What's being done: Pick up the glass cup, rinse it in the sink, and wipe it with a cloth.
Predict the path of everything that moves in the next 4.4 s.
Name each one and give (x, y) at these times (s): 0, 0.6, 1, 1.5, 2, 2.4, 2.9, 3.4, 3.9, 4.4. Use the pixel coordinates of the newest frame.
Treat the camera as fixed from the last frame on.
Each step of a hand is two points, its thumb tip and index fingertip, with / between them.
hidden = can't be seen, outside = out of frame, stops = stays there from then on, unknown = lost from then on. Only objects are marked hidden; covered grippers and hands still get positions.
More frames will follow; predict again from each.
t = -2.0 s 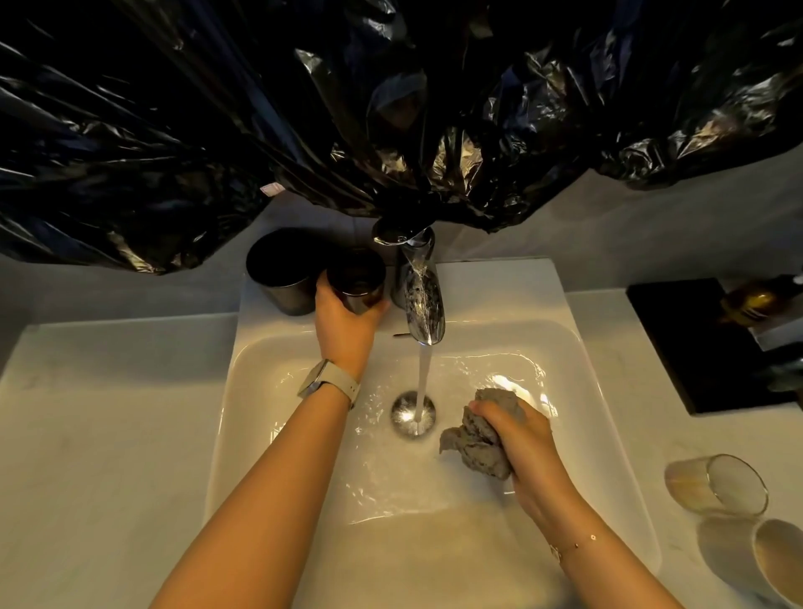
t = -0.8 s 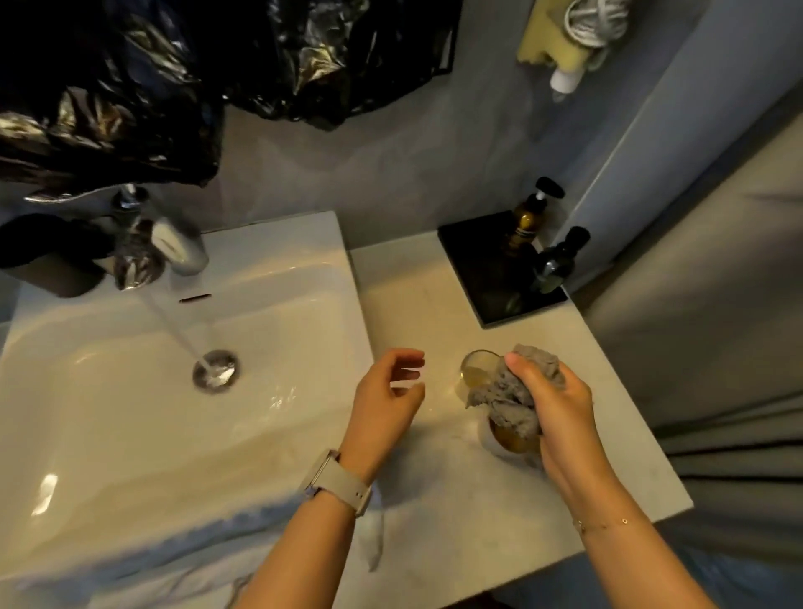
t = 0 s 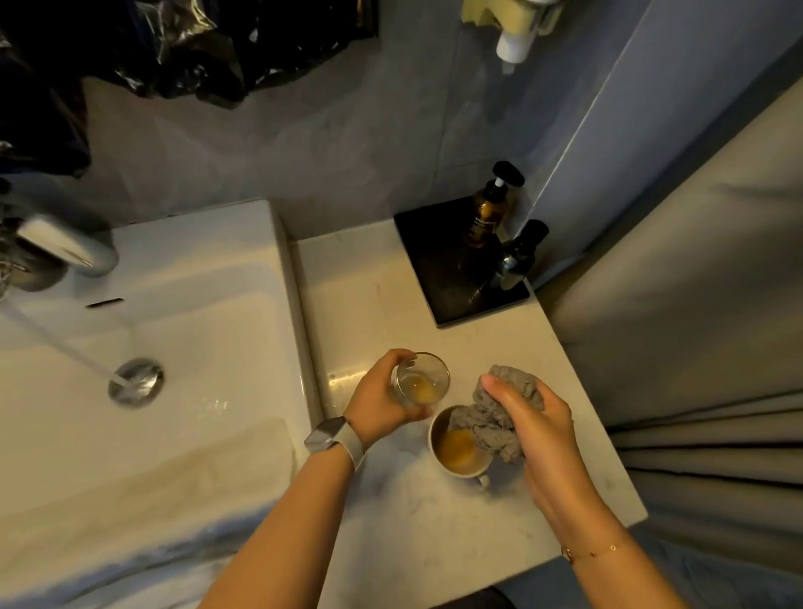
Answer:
clear glass cup: (420, 382) (129, 415) outside outside outside (91, 353) (32, 341) (31, 348) (44, 362) (47, 366)
gray cloth: (498, 413) (238, 424) (41, 449) (76, 431) (112, 416) (134, 361) (120, 346) (133, 343) (170, 376) (156, 359)
left hand: (432, 412)/(415, 358) (154, 460)/(119, 377) outside outside/(6, 383) (1, 420)/(17, 357) (104, 387)/(91, 327) (22, 339)/(47, 304) outside/(46, 332) outside/(50, 344) (1, 341)/(44, 345)
right hand: (483, 380)/(487, 371) (228, 381)/(234, 375) (22, 407)/(46, 401) (62, 391)/(76, 396) (111, 367)/(118, 370) (109, 330)/(123, 333) (94, 329)/(110, 328) (140, 297)/(125, 314) (199, 356)/(193, 357) (175, 274)/(186, 303)

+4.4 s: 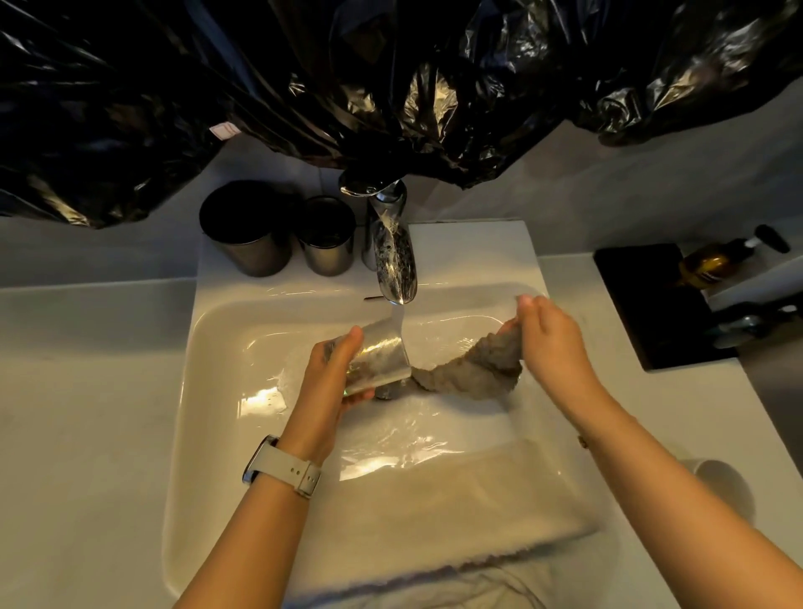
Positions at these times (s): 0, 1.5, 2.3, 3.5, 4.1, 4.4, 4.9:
gray cloth: (477, 369) (410, 358) (401, 355) (389, 358) (380, 359) (378, 344) (381, 357)
left hand: (355, 329)/(356, 334) (380, 310)/(377, 323) (370, 308)/(379, 324) (354, 314)/(364, 319) (340, 326)/(349, 316) (328, 312)/(344, 318) (338, 316)/(354, 319)
right hand: (526, 293)/(510, 319) (394, 373)/(392, 349) (379, 361)/(371, 337) (364, 368)/(356, 337) (353, 359)/(348, 338) (342, 375)/(338, 338) (350, 365)/(349, 334)

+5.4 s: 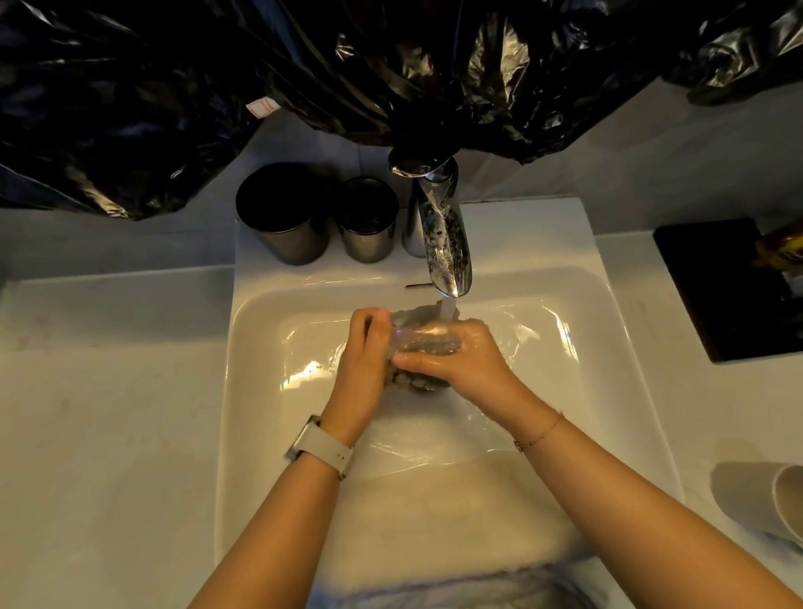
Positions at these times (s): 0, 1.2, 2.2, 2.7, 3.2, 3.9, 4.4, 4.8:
clear glass cup: (419, 343) (420, 361) (430, 358) (429, 351) (437, 356) (417, 364) (423, 365) (424, 346)
gray cloth: (427, 352) (442, 347) (494, 300) (458, 347) (458, 327) (446, 375) (463, 353) (455, 344)
left hand: (384, 307)/(397, 316) (397, 330)/(407, 342) (438, 348)/(444, 339) (416, 312)/(449, 319) (428, 314)/(457, 325) (395, 321)/(442, 334) (393, 320)/(424, 334) (399, 286)/(453, 321)
right hand: (398, 360)/(398, 333) (435, 321)/(428, 340) (505, 275)/(504, 272) (459, 351)/(455, 305) (444, 324)/(443, 310) (433, 363)/(423, 351) (454, 349)/(448, 334) (445, 320)/(448, 318)

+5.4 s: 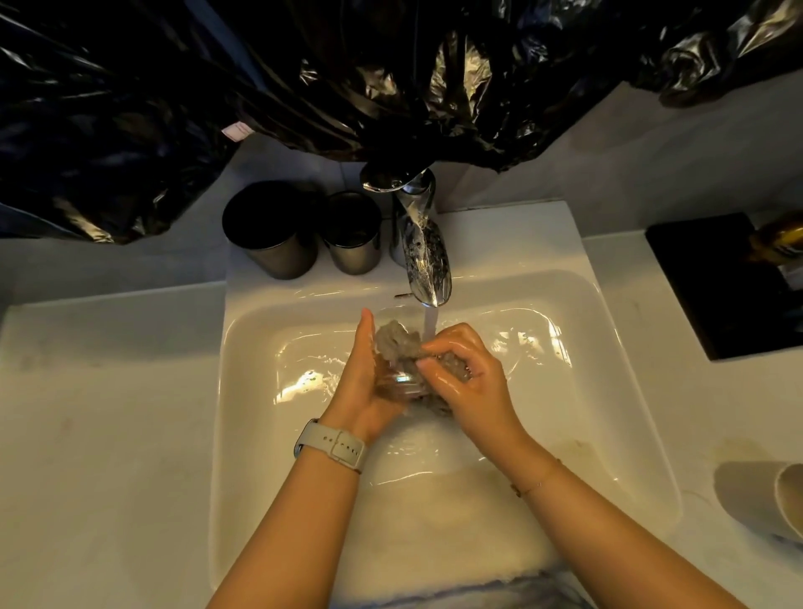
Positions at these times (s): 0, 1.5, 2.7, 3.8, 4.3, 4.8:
clear glass cup: (401, 354) (396, 358) (439, 369) (404, 364) (403, 374) (403, 377)
gray cloth: (428, 364) (424, 344) (503, 394) (444, 374) (428, 374) (429, 360)
left hand: (373, 307)/(430, 331) (372, 315)/(417, 325) (444, 348)/(430, 302) (381, 334)/(380, 340) (394, 330)/(392, 340) (404, 336)/(403, 341)
right hand: (420, 361)/(419, 354) (419, 321)/(424, 317) (512, 351)/(509, 352) (440, 306)/(431, 310) (437, 345)/(414, 344) (414, 354)/(420, 328)

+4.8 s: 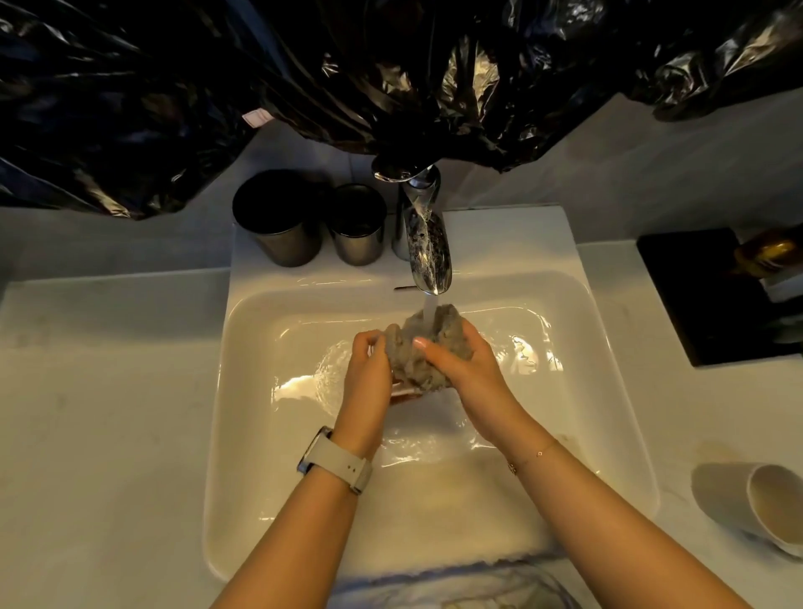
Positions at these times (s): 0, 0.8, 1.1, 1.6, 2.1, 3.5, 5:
clear glass cup: (400, 365) (403, 346) (404, 350) (401, 349) (390, 348) (389, 329) (391, 344)
gray cloth: (427, 348) (441, 353) (435, 354) (426, 367) (415, 364) (461, 359) (431, 351)
left hand: (403, 325)/(401, 331) (421, 322)/(403, 321) (413, 314)/(404, 313) (414, 340)/(402, 315) (397, 334)/(388, 317) (430, 352)/(385, 293) (375, 311)/(386, 325)
right hand: (412, 341)/(419, 318) (423, 314)/(411, 318) (421, 326)/(424, 317) (409, 312)/(406, 325) (395, 306)/(398, 307) (464, 314)/(453, 331) (399, 323)/(403, 335)

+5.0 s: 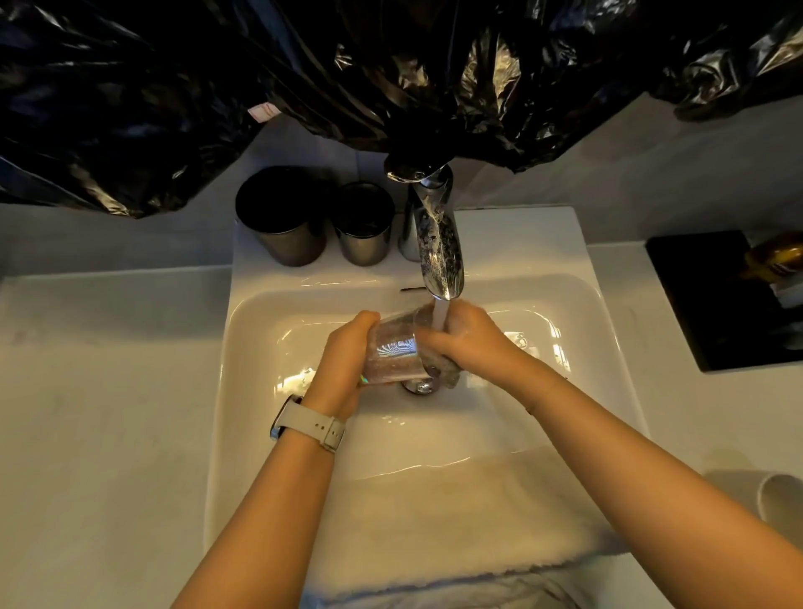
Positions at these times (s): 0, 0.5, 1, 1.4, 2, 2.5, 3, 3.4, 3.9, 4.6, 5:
clear glass cup: (398, 348) (402, 361) (397, 360) (401, 357) (403, 363) (388, 366) (448, 428) (532, 295) (475, 228) (479, 222) (479, 222)
gray cloth: (439, 357) (440, 358) (433, 359) (435, 381) (455, 386) (536, 427) (583, 439) (621, 391) (608, 366) (715, 434) outside
left hand: (381, 313)/(393, 328) (393, 328)/(405, 338) (383, 334)/(395, 351) (375, 337)/(382, 350) (414, 356)/(400, 338) (418, 373)/(370, 329) (432, 400)/(467, 417) (571, 323)/(513, 278) (510, 241)/(455, 227) (575, 396)/(573, 358) (712, 498)/(726, 468)
right hand: (407, 327)/(411, 339) (423, 350)/(422, 328) (412, 335)/(414, 332) (422, 363)/(413, 341) (440, 366)/(425, 355) (529, 407)/(527, 400) (580, 416)/(576, 406) (610, 369)/(608, 355) (592, 346)/(598, 333) (710, 407)/(717, 389) outside

